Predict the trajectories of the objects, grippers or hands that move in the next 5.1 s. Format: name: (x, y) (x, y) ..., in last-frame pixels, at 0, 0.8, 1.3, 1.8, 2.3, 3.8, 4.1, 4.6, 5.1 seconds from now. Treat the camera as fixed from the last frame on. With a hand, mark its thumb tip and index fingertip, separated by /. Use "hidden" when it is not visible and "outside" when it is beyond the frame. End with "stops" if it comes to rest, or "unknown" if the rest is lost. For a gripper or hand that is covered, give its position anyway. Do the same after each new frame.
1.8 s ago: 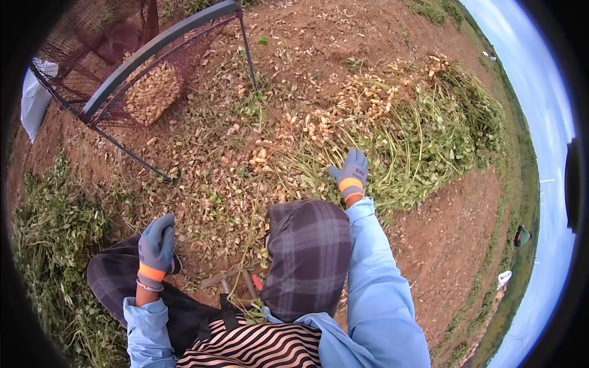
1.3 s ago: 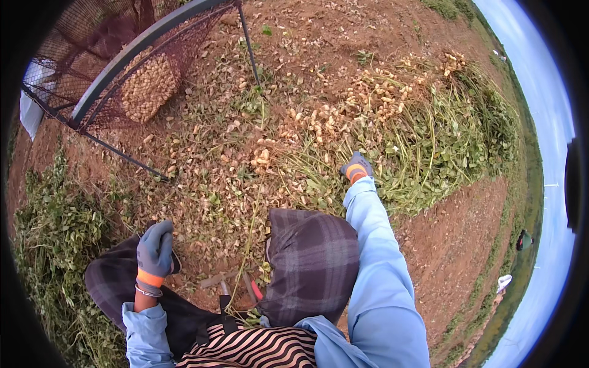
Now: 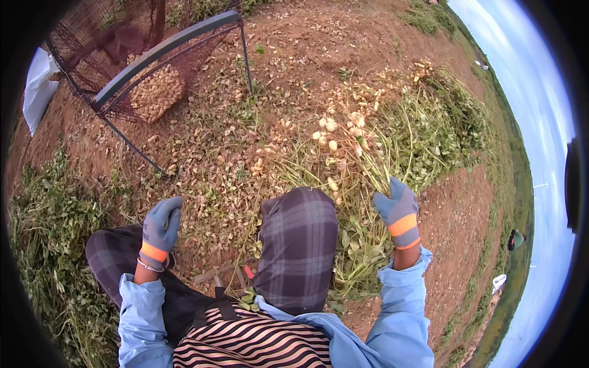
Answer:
large bunch of peanut plants: (370, 184) (318, 168) (314, 167) (366, 165) (382, 138) (435, 50) (459, 71) (436, 62) (275, 89)
left hand: (176, 211)/(178, 202) (179, 212)/(181, 203) (181, 213)/(183, 204) (184, 213)/(186, 204) (176, 214)/(177, 204) (310, 189)/(312, 178) (276, 183)/(278, 176) (270, 176)/(259, 133) (197, 77)/(212, 69)
right hand: (376, 195)/(385, 192) (321, 177)/(324, 149) (319, 174)/(321, 156) (364, 167)/(369, 153) (389, 134)/(393, 120) unknown

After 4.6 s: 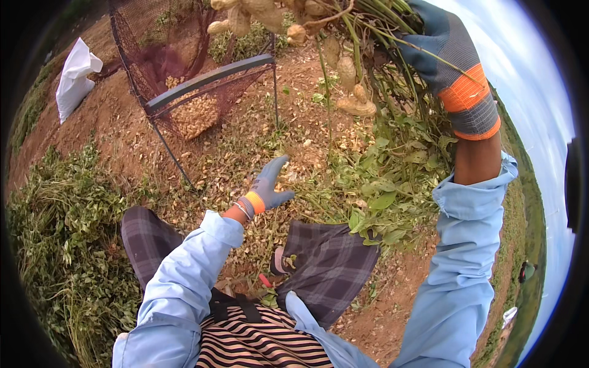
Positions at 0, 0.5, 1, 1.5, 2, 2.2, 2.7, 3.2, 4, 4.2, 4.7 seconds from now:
large bunch of peanut plants: (391, 92) (318, 101) (253, 130) (232, 173) (239, 188) (223, 185) (220, 183) (238, 182) (253, 32) (226, 107) (214, 122)
left hand: (291, 192)/(286, 156) (250, 103)/(261, 99) (220, 159)/(230, 143) (197, 173)/(213, 138) (238, 183)/(242, 177) (217, 173)/(229, 163) (200, 164)/(225, 164) (216, 181)/(228, 164) (140, 155)/(151, 151) (135, 161)/(145, 158) (148, 152)/(156, 150)
right hand: (402, 47)/(372, 13) (302, 40)/(273, 9) (251, 94)/(243, 74) (232, 142)/(231, 132) (237, 158)/(245, 146) (217, 167)/(229, 144) (219, 203)/(234, 173) (235, 188)/(245, 175) (251, 56)/(275, 46) (226, 90)/(239, 72) (225, 98)/(232, 82)

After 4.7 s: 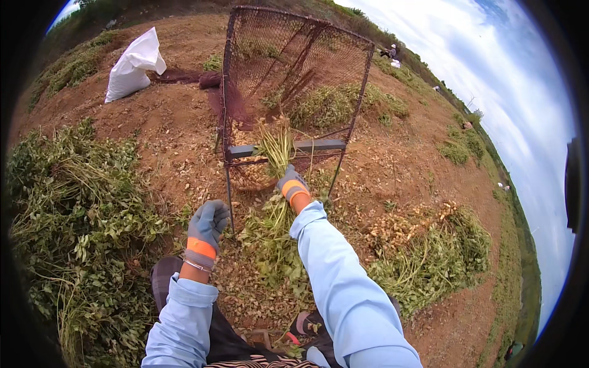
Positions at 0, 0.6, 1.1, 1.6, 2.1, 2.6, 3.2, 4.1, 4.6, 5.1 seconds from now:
large bunch of peanut plants: (279, 189) (280, 196) (303, 231) (298, 254) (293, 263) (302, 274) (301, 279) (314, 276) (302, 276) (300, 275)
left hand: (224, 203)/(231, 202) (213, 205)/(220, 205) (231, 208)/(237, 207) (245, 205)/(243, 193) (245, 204)/(242, 198) (259, 221)/(262, 217) (279, 242)/(280, 236) (298, 205)/(296, 193) (285, 210)/(282, 204) (276, 216)/(275, 213)
right hand: (296, 171)/(303, 157) (280, 180)/(288, 167) (316, 206)/(300, 214) (300, 248)/(292, 240) (293, 275)/(287, 268) (301, 278)/(298, 269) (305, 277)/(304, 276) (323, 279)/(307, 262) (308, 281)/(297, 264) (305, 277)/(295, 269)

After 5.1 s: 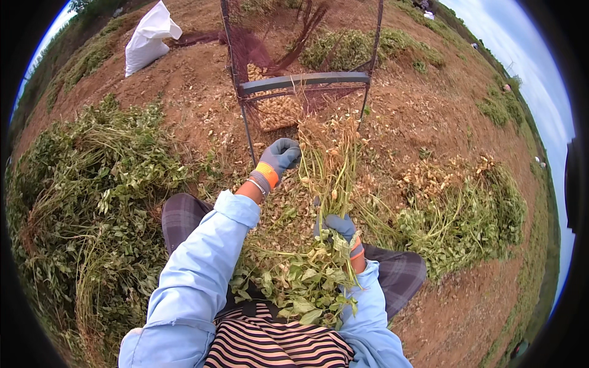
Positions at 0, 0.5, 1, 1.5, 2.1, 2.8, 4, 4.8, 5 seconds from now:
large bunch of peanut plants: (322, 216) (311, 217) (273, 212) (236, 199) (254, 218) (258, 216) hidden hidden hidden
small bunch of peanut plants: hidden (373, 220) (373, 220) (373, 220) (373, 220) (373, 220) (373, 220) (366, 218) (378, 207)
left hand: (297, 149)/(297, 147) (310, 213)/(311, 202) (287, 203)/(286, 190) (248, 199)/(238, 181) (269, 227)/(259, 205) (267, 227)/(260, 211) (41, 229)/(44, 235) (247, 177)/(248, 165) (267, 187)/(271, 182)
right hand: (327, 218)/(318, 209) (311, 211)/(329, 196) (279, 220)/(297, 188) (273, 191)/(266, 176) (223, 143)/(215, 145) (243, 130)/(232, 137) (376, 188)/(380, 187) (365, 226)/(369, 216) (374, 210)/(379, 204)

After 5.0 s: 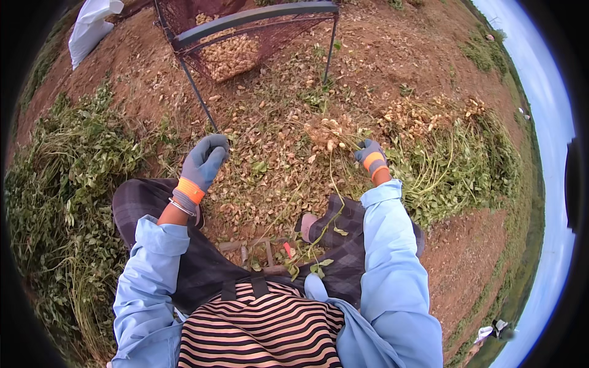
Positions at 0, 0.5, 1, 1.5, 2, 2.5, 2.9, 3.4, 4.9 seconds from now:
small bunch of peanut plants: (359, 152) (359, 149) (327, 146) (278, 137) (249, 134) (247, 144) (231, 158) (238, 165) (266, 186)
left hand: (222, 150)/(226, 142) (269, 170)/(269, 166) (297, 162)/(291, 149) (261, 141)/(273, 136) (232, 126)/(251, 121) (217, 120)/(240, 110) (217, 127)/(223, 123) (225, 127)/(229, 125) (248, 145)/(248, 140)
right hand: (354, 154)/(359, 147) (363, 149)/(367, 142) (339, 152)/(342, 134) (283, 150)/(293, 130) (247, 153)/(265, 120) (247, 161)/(272, 124) (230, 176)/(249, 137) (236, 184)/(247, 155) (267, 177)/(264, 166)

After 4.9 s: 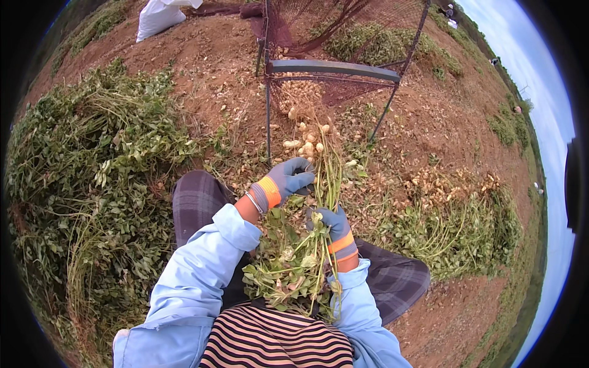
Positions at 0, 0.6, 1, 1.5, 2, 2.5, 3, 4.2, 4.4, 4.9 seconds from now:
small bunch of peanut plants: (318, 216) (329, 214) (340, 185) (335, 181) (366, 174) (504, 146) (366, 93) (330, 130) (331, 134) (334, 167)
left hand: (314, 178)/(312, 174) (303, 159)/(303, 157) (335, 220)/(322, 192) (333, 215)/(320, 198) (321, 212)/(328, 178) (265, 141)/(270, 131) (254, 147)/(259, 141) (267, 149)/(272, 145) (275, 151)/(279, 147) (319, 212)/(314, 170)
right hand: (318, 209)/(316, 200) (329, 206)/(328, 197) (336, 170)/(339, 165) (331, 171)/(336, 166) (362, 162)/(379, 154) (539, 121)/(549, 122) (367, 69)/(380, 65) (332, 116)/(343, 108) (328, 112)/(334, 105) (333, 151)/(323, 135)

